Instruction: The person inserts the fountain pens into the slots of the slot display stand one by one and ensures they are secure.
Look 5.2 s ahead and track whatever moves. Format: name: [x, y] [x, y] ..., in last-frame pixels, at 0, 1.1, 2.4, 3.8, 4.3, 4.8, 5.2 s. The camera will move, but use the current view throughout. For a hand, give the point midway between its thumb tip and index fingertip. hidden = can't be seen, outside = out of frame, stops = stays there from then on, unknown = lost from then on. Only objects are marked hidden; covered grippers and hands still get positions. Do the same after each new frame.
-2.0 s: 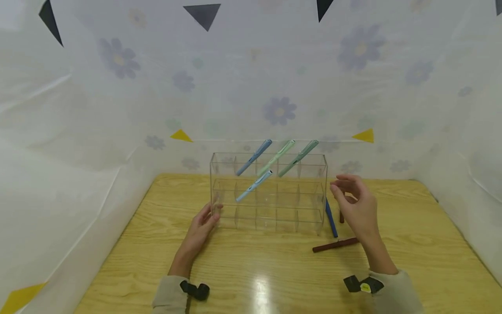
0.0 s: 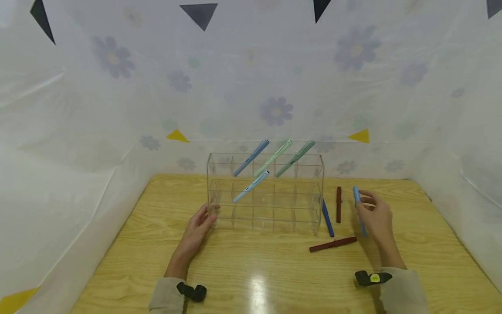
sky blue fountain pen: [360, 210] [351, 196] [294, 173] [272, 187] stops
right hand: [361, 196] [358, 178] [311, 159] [289, 176] [310, 175] [338, 175] [345, 181]

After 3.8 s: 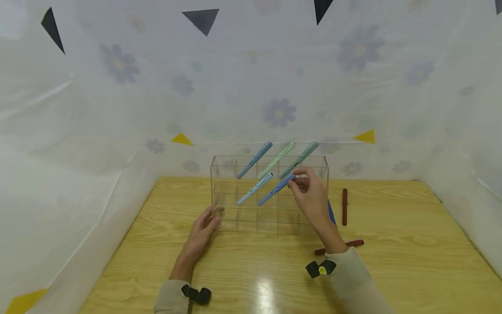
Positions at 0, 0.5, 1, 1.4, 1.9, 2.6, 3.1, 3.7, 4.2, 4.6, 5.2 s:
dark red fountain pen: [345, 207] [345, 207] [345, 207] [345, 207] [345, 207] [345, 207] [345, 204] [355, 196] [361, 189] [350, 186] [318, 179]
right hand: [292, 177] [314, 176] [343, 176] [350, 182] [352, 192] [348, 202] [349, 204] [360, 193] [362, 178] [357, 169] [336, 168]

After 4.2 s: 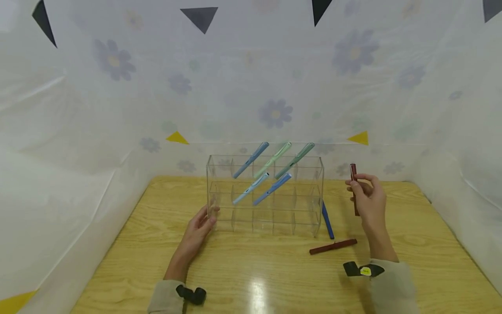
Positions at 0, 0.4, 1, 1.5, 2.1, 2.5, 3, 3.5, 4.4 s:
dark red fountain pen: [355, 189] [345, 186] [314, 179] [293, 185] stops
right hand: [356, 178] [352, 169] [332, 169] [308, 173] [308, 177] [312, 180] [332, 196] [345, 229] [345, 243]

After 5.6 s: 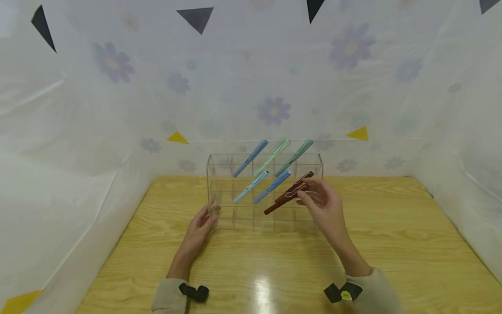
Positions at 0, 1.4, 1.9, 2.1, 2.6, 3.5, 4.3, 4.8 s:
dark red fountain pen: [287, 198] [252, 210] stops
dark blue fountain pen: [327, 218] [327, 218] [327, 218] [327, 218] [327, 218] [327, 218] [327, 210] [334, 206]
right hand: [304, 188] [263, 202] [268, 202] [275, 198] [314, 179] [332, 194] [327, 204] [339, 192]

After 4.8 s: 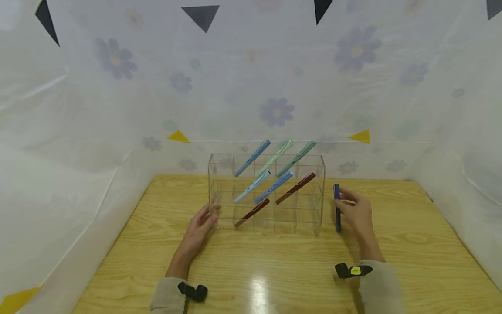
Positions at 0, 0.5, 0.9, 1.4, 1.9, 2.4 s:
dark blue fountain pen: [337, 208] [342, 194] [320, 190] [292, 196] [276, 204] [273, 209]
right hand: [340, 194] [353, 177] [336, 176] [308, 184] [290, 196] [285, 202]

